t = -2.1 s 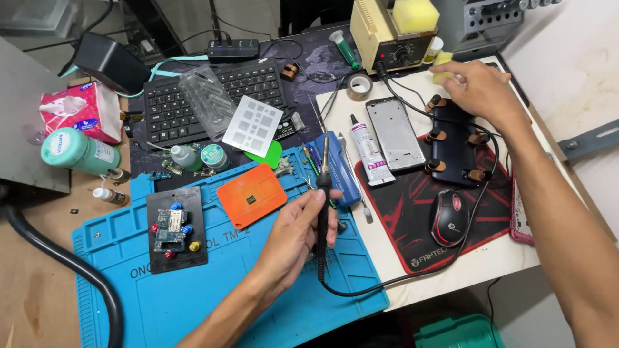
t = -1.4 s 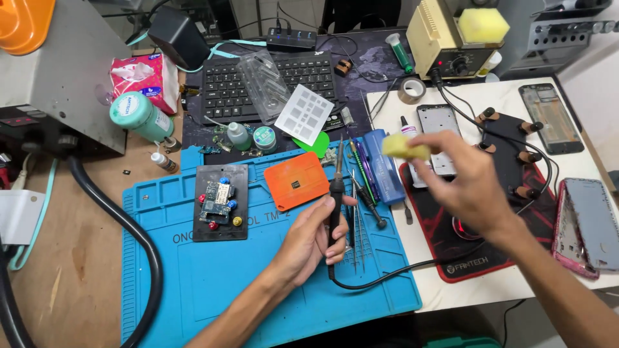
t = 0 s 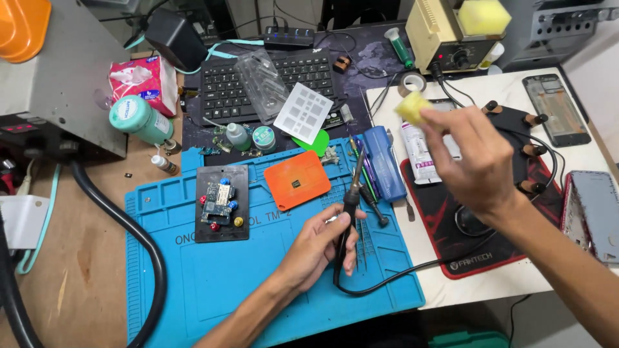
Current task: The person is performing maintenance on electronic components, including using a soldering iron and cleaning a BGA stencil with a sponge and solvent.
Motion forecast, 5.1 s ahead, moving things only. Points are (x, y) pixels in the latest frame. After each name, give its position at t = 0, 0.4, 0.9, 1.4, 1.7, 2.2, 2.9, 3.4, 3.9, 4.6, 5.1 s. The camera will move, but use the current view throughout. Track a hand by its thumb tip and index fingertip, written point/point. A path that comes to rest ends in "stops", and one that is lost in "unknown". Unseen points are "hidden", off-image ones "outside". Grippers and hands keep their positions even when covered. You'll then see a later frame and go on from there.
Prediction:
black soldering iron: (348, 215) (348, 215) (345, 216) (356, 228) (355, 223) (359, 219) (415, 218) (543, 139) outside outside outside
small yellow sponge piece: (414, 108) (420, 89) (384, 155) (397, 106) (419, 132) (413, 148) stops
left hand: (350, 219)/(365, 217) (346, 214)/(374, 216) (355, 225)/(341, 219) (371, 238)/(350, 228) (363, 233)/(351, 227) (363, 218)/(370, 216) (414, 206)/(408, 213) (396, 181)/(413, 184) (378, 167)/(401, 172) (379, 156)/(404, 166) (378, 158)/(403, 167)
right hand: (424, 125)/(426, 112) (431, 104)/(431, 96) (397, 176)/(393, 153) (407, 124)/(399, 109) (431, 126)/(424, 128) (433, 202)/(415, 187) (419, 272)/(464, 228) (563, 163)/(565, 154) outside outside (504, 10)/(491, 23)

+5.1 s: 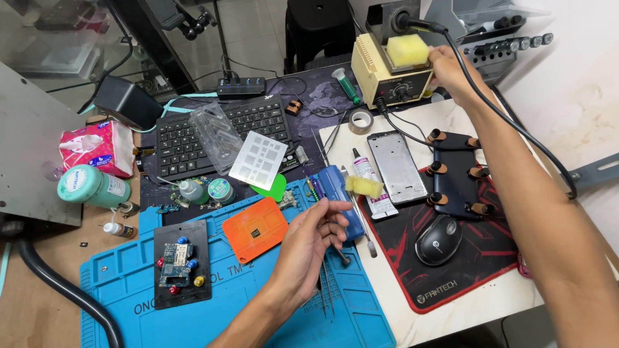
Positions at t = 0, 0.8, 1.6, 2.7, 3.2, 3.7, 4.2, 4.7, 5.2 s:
orange silicone pad: (256, 230) (256, 230) (256, 230) (256, 230) (256, 230) (249, 234) (257, 242) stops
left hand: (325, 201)/(351, 206) (337, 189)/(363, 196) (373, 73)/(362, 63) (357, 94)/(350, 79) (239, 184)/(246, 162) (254, 263)/(237, 213) (261, 274)/(249, 223) (205, 217)/(201, 217) (207, 220)/(208, 218)
right hand: (430, 47)/(423, 57) (419, 46)/(411, 64) (421, 45)/(412, 54) (420, 38)/(419, 25) (306, 147)/(324, 106) (270, 218)/(258, 207) (302, 196)/(295, 185) (290, 208)/(289, 201) (295, 196)/(291, 194)

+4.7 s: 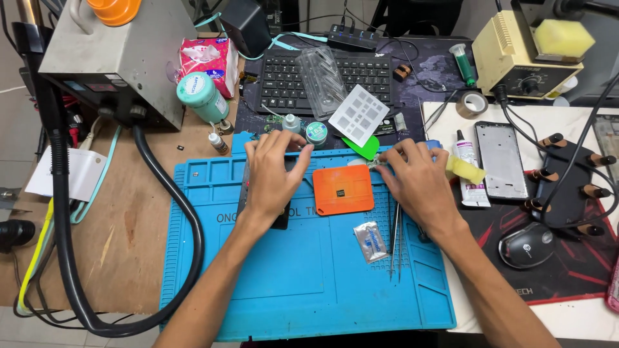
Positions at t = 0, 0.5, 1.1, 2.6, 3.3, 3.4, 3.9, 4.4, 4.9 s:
crumpled dirty tissue wad: (377, 162) (396, 152) (352, 164) (250, 87) stops
white tissue sheet: (201, 53) (201, 53) (201, 53) (192, 49) (147, 46) (160, 60) (214, 122) (288, 149) (315, 187)
left hand: (312, 148)/(306, 147) (315, 151)/(313, 150) (296, 140)/(292, 155) (240, 139)/(252, 140) (246, 138)/(251, 139) (245, 137)/(238, 130) (225, 136)/(217, 129) (268, 142)/(269, 128) (299, 164)/(299, 142)
right hand: (382, 166)/(383, 159) (397, 154)/(394, 152) (348, 156)/(347, 155) (215, 57)/(219, 60) (171, 44)/(168, 47) (171, 43)/(171, 48) (206, 92)/(202, 93) (332, 132)/(321, 107) (340, 182)/(322, 138)

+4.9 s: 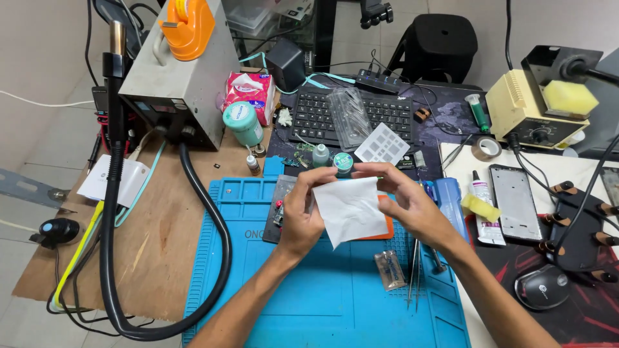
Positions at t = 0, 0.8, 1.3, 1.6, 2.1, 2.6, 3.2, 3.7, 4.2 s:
white tissue sheet: (350, 209) (352, 210) (357, 211) (361, 219) (360, 199) (366, 183) (363, 211) (366, 213) (361, 220)
left hand: (331, 188)/(334, 168) (337, 220)/(343, 219) (342, 212)/(332, 204) (350, 208)/(342, 182) (355, 205)/(347, 162) (346, 199)/(349, 179) (350, 201)/(357, 187) (359, 211)/(352, 175) (357, 210)/(356, 203)
right hand: (373, 206)/(353, 167) (373, 206)/(375, 171) (373, 236)/(371, 186) (397, 227)/(373, 204) (401, 199)/(398, 171) (393, 205)/(401, 171) (376, 210)/(375, 190) (376, 213)/(377, 212) (368, 217)/(363, 214)

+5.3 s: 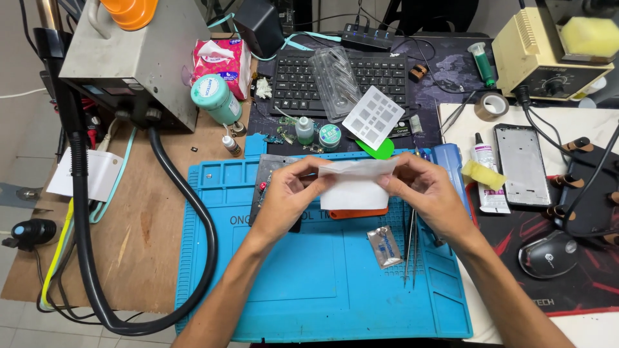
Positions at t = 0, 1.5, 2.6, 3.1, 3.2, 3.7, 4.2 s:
white tissue sheet: (355, 184) (358, 199) (358, 189) (356, 185) (356, 186) (358, 190) (354, 193)
left hand: (335, 179)/(338, 167) (351, 203)/(351, 190) (344, 186)/(348, 176) (338, 184)/(342, 166) (338, 184)/(341, 163) (331, 180)/(337, 160) (324, 177)/(339, 162)
right hand: (378, 181)/(373, 170) (383, 187)/(378, 189) (386, 179)/(377, 174) (396, 175)/(388, 173) (386, 188)/(381, 166) (385, 200)/(378, 192) (389, 205)/(374, 203)

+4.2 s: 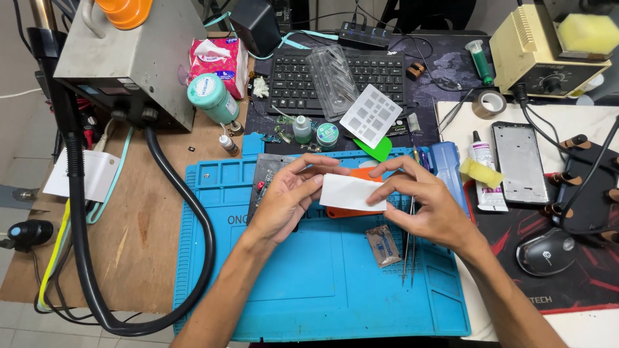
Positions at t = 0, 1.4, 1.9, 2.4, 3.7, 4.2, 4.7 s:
white tissue sheet: (352, 192) (343, 175) (324, 163) (324, 164) (356, 192) (362, 190) (365, 190)
small black chip: hidden (352, 196) (351, 197) (349, 199) (371, 193) (380, 183) (391, 180)
left hand: (322, 176)/(337, 161) (330, 176)/(329, 146) (313, 168)/(308, 139) (313, 169)/(307, 139) (347, 188)/(356, 171) (344, 186)/(363, 171) (364, 185)/(370, 162)
right hand: (387, 204)/(372, 202) (382, 171)/(375, 152) (356, 207)/(357, 195) (353, 207)/(357, 199) (378, 198)/(378, 195) (387, 188)/(388, 183) (400, 183)/(399, 177)

